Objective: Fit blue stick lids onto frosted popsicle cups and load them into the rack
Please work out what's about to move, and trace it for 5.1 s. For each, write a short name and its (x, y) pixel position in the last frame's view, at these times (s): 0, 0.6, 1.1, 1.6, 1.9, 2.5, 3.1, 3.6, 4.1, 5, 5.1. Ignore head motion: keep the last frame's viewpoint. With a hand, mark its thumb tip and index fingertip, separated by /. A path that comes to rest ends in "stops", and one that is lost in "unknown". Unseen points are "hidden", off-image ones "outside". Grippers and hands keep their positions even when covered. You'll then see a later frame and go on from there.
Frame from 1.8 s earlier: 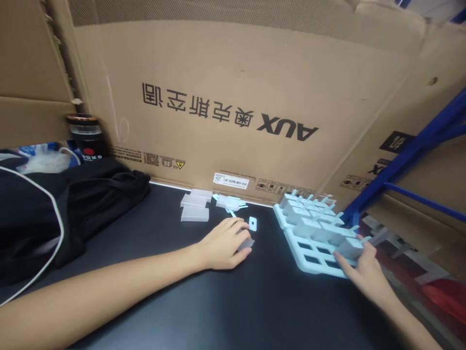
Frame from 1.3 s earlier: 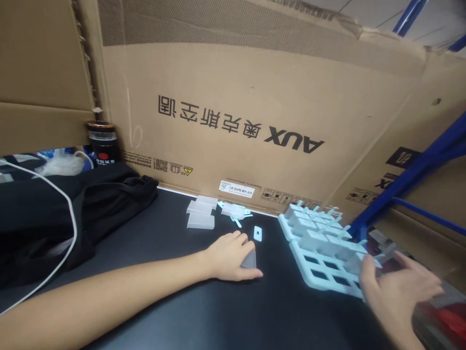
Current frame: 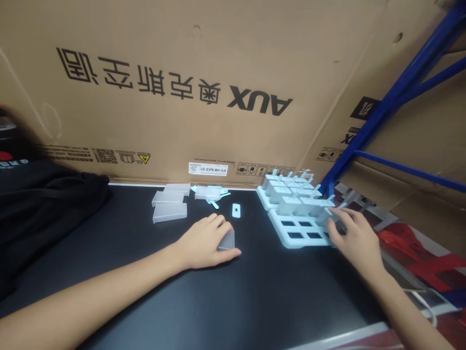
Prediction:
frosted popsicle cup with blue stick lid: (331, 216) (324, 214) stops
frosted popsicle cup: (226, 240) (226, 240) (226, 239) (226, 239) (226, 239) (226, 239) (227, 243) (224, 229) (220, 224) (224, 240) (224, 242)
blue slotted lid: (236, 210) (236, 210) (236, 210) (236, 210) (236, 210) (236, 210) (238, 212) (243, 217) (229, 221) (230, 238) (231, 241)
left hand: (239, 252)/(230, 235) (239, 251)/(230, 235) (239, 251)/(229, 235) (238, 252)/(229, 235) (238, 251)/(230, 235) (239, 252)/(229, 235) (239, 262)/(234, 233) (239, 244)/(233, 214) (237, 238)/(229, 206) (239, 249)/(233, 233) (240, 251)/(233, 234)
right hand: (330, 220)/(330, 207) (316, 218)/(321, 202) (316, 216)/(319, 201) (315, 217)/(312, 200) (315, 223)/(310, 202) (320, 217)/(308, 198) (235, 213)/(239, 214) (240, 207)/(244, 201) (230, 215)/(231, 213) (337, 207)/(346, 194) (329, 210)/(338, 198)

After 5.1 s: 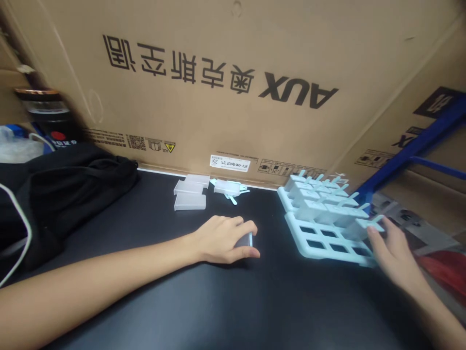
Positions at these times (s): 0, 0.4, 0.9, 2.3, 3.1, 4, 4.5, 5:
frosted popsicle cup: (243, 240) (243, 241) (243, 245) (240, 219) (272, 228) (318, 228) (337, 228) (346, 229)
blue slotted lid: (250, 240) (250, 240) (251, 243) (245, 210) (286, 219) (330, 221) (349, 221) (352, 222)
blue popsicle stick: hidden hidden hidden (266, 192) (295, 213) (341, 215) (359, 216) (365, 209)
frosted popsicle cup: (227, 188) (227, 188) (227, 188) (227, 188) (227, 188) (227, 188) (229, 196) (229, 206)
left hand: (261, 253)/(253, 234) (257, 250)/(252, 235) (258, 259)/(254, 233) (245, 225)/(243, 207) (251, 246)/(248, 227) (248, 242)/(247, 238) (237, 226)/(242, 215) (241, 227)/(242, 213)
right hand: (371, 225)/(383, 212) (351, 227)/(370, 220) unknown

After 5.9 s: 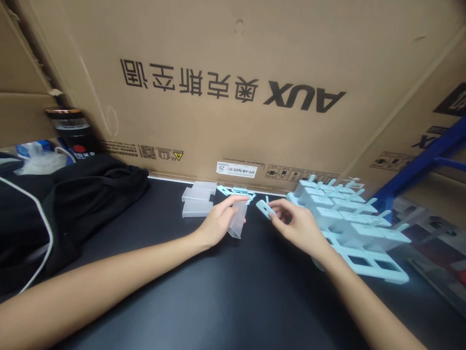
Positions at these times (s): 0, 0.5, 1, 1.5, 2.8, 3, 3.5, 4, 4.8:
frosted popsicle cup: (237, 220) (235, 221) (238, 224) (244, 223) (254, 235) (254, 238) (253, 240) (248, 239) (235, 210)
blue slotted lid: (266, 210) (246, 226) (246, 224) (250, 222) (255, 256) (254, 261) (252, 250) (243, 250) (239, 210)
blue popsicle stick: (267, 199) (267, 199) (267, 199) (267, 199) (267, 199) (267, 199) (267, 199) (266, 206) (264, 219)
left hand: (238, 205)/(247, 197) (243, 200)/(234, 212) (248, 205)/(254, 213) (256, 225)/(254, 217) (261, 269)/(263, 214) (261, 275)/(260, 222) (265, 264)/(260, 238) (260, 250)/(255, 236) (238, 198)/(241, 205)
right hand: (272, 214)/(269, 209) (255, 226)/(254, 224) (254, 224)/(253, 219) (257, 228)/(253, 215) (246, 253)/(247, 217) (243, 263)/(248, 209) (259, 254)/(247, 213) (265, 214)/(265, 199) (268, 220)/(266, 221)

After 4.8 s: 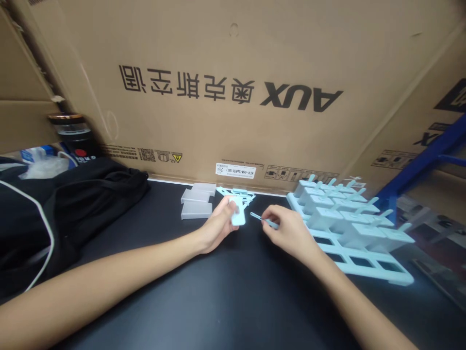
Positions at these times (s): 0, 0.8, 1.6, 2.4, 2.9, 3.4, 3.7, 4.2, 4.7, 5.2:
frosted popsicle cup: (232, 211) (250, 218) (261, 239) (339, 244) (331, 231) (330, 230) (334, 234) stops
blue slotted lid: (237, 211) (268, 217) (281, 238) (356, 237) (342, 222) (341, 218) (340, 227) stops
blue popsicle stick: (262, 220) (272, 213) (291, 239) (374, 234) (359, 220) (353, 218) stops
frosted popsicle cup: (197, 211) (197, 211) (197, 211) (197, 211) (197, 211) (201, 210) (225, 224) (231, 211) (223, 207) (229, 215)
blue slotted lid: hidden hidden hidden hidden hidden hidden hidden (252, 209) (254, 218) (265, 211)
blue popsicle stick: hidden hidden hidden hidden hidden hidden (244, 206) (250, 219) (249, 224) (251, 224)
left hand: (235, 199)/(239, 206) (254, 231)/(250, 213) (260, 240)/(255, 233) (245, 237)/(246, 231) (234, 222)/(232, 212) (211, 214)/(207, 204) (223, 232)/(230, 217) (234, 217)/(227, 190) (230, 219)/(226, 193) (234, 230)/(239, 202)
right hand: (267, 221)/(265, 222) (266, 214)/(269, 212) (275, 246)/(274, 224) (357, 238)/(346, 230) (347, 230)/(334, 223) (323, 217)/(324, 216) (260, 213)/(247, 200) (260, 217)/(253, 213) (256, 224)/(253, 221) (264, 212)/(265, 217)

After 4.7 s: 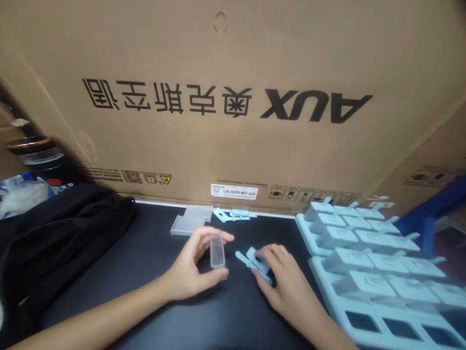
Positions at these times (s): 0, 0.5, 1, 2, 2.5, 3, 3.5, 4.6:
frosted popsicle cup: (218, 252) (222, 274) (226, 311) (225, 328) (223, 325) (219, 303) (230, 310) outside
blue slotted lid: (257, 259) (272, 256) (241, 308) (235, 325) (232, 323) (227, 298) (238, 304) (255, 345)
blue popsicle stick: (252, 265) (255, 264) (255, 264) (255, 264) (248, 266) (266, 278) (275, 298) (280, 313)
left hand: (226, 272)/(220, 235) (230, 290)/(236, 254) (248, 325)/(241, 262) outside/(241, 294) (241, 331)/(238, 299) (235, 311)/(230, 287) (246, 335)/(240, 300) (239, 340)/(266, 305)
right hand: (261, 268)/(257, 262) (270, 258)/(271, 263) (243, 305)/(250, 294) (233, 298)/(239, 333) (260, 280)/(246, 267) (280, 296)/(273, 297) (268, 304)/(276, 305) (258, 313)/(259, 316)

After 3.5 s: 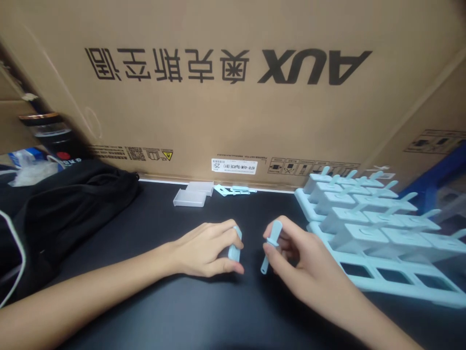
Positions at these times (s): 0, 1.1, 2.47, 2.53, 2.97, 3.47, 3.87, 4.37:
frosted popsicle cup: (227, 249) (240, 265) hidden hidden hidden hidden outside outside
blue slotted lid: (235, 245) (251, 263) hidden hidden hidden hidden outside outside
blue popsicle stick: (271, 246) (274, 251) hidden hidden hidden hidden outside outside
frosted popsicle cup: (189, 198) (189, 198) (197, 198) (198, 199) (200, 199) (208, 210) (235, 241) (223, 223)
left hand: (243, 272)/(237, 251) (236, 273)/(261, 241) (205, 201)/(199, 194) (207, 203)/(200, 194) (209, 207)/(202, 196) (216, 219)/(210, 204) (231, 255)/(244, 231) (228, 242)/(227, 211)
right hand: (263, 245)/(270, 246) (253, 249)/(255, 254) unknown

